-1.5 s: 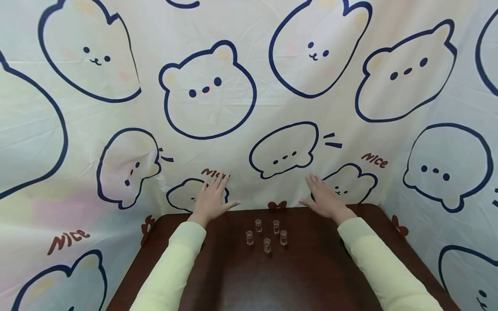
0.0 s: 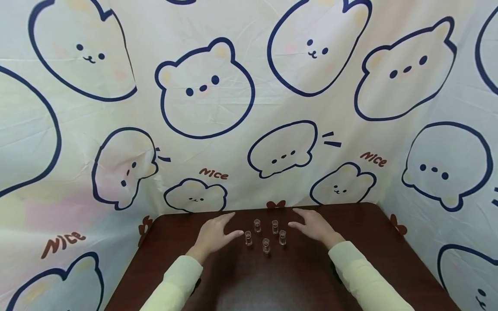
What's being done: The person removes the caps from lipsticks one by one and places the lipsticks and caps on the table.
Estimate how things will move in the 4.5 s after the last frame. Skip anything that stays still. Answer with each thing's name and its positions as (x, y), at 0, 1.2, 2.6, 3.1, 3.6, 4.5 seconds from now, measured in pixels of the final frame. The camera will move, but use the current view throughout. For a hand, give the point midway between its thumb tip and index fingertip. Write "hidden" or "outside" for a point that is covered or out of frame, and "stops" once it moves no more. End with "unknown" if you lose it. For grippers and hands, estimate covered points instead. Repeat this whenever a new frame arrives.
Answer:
left hand: (234, 222) (240, 244) (247, 258) (249, 259) stops
right hand: (286, 216) (279, 235) (276, 237) stops

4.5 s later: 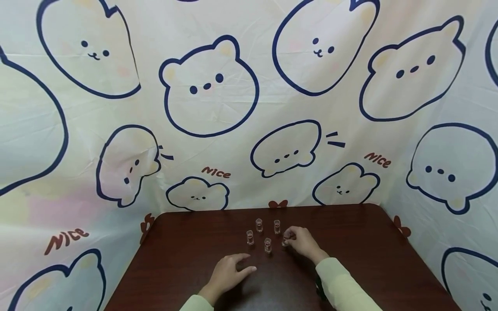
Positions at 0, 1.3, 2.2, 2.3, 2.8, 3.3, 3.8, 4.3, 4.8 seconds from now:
silver lipstick tube: (285, 243) (282, 232) (281, 226) (280, 225) (278, 222) (275, 222) stops
clear lipstick cap: (286, 236) (290, 228) (291, 223) (290, 223) (288, 221) (285, 220) stops
left hand: (248, 261) (254, 254) (256, 240) (256, 238) (259, 232) (263, 227) (265, 224) stops
right hand: (280, 239) (287, 228) (288, 223) (287, 222) (285, 219) (282, 219) stops

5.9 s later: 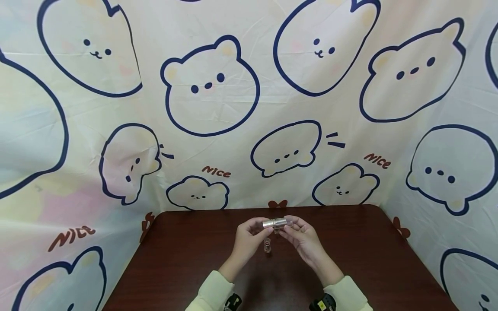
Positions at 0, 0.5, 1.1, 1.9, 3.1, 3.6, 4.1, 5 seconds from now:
silver lipstick tube: (272, 223) (271, 223) (272, 224) (265, 224) (257, 222) (253, 222) (250, 222) (244, 223)
clear lipstick cap: (282, 222) (282, 222) (283, 223) (290, 221) (307, 215) (317, 216) (326, 217) (341, 221)
left hand: (267, 225) (266, 226) (266, 226) (258, 225) (249, 225) (246, 224) (243, 222) (238, 224)
right hand: (280, 221) (280, 222) (279, 222) (288, 220) (305, 215) (315, 216) (324, 216) (338, 220)

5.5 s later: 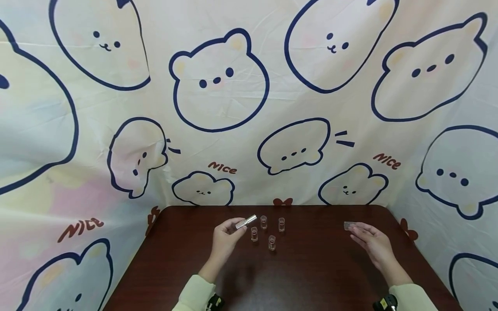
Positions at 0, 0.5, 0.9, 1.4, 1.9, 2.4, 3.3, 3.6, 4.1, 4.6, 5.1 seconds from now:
silver lipstick tube: (246, 222) (240, 221) (235, 221) (228, 220) (220, 221) (214, 222) (206, 226) (202, 228) (197, 231) (190, 232) (182, 237)
clear lipstick cap: (351, 226) (354, 231) (356, 234) (363, 238) (370, 239) (374, 243) (376, 245) stops
left hand: (241, 224) (235, 226) (231, 227) (224, 225) (217, 224) (210, 226) (203, 230) (200, 231) (193, 234) (187, 236) (178, 240)
right hand: (348, 224) (351, 230) (356, 233) (362, 235) (369, 237) (372, 240) (371, 245) (372, 248) stops

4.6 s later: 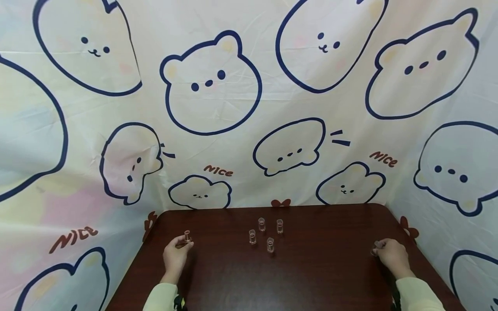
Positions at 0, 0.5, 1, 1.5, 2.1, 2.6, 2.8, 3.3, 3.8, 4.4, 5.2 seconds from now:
silver lipstick tube: (188, 237) (179, 242) (176, 246) (174, 250) stops
left hand: (184, 240) (175, 245) (172, 250) (171, 254) stops
right hand: (371, 250) (371, 250) (371, 251) (371, 251) (370, 255) (374, 242) (369, 236) (334, 233) (303, 239) (274, 243) (264, 245)

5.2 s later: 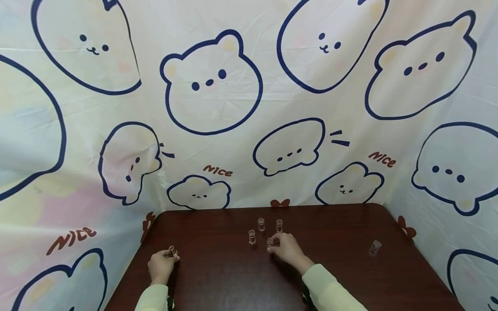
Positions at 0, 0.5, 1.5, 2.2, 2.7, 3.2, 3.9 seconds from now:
silver lipstick with clear cap: (270, 245) (271, 245) (280, 238) (287, 227) (289, 222) (290, 219) (292, 213)
left hand: (169, 255) (170, 255) (170, 255) (170, 254) (167, 243) (175, 232) (215, 217)
right hand: (264, 246) (263, 247) (274, 238) (282, 227) (287, 221) (291, 216) (294, 211)

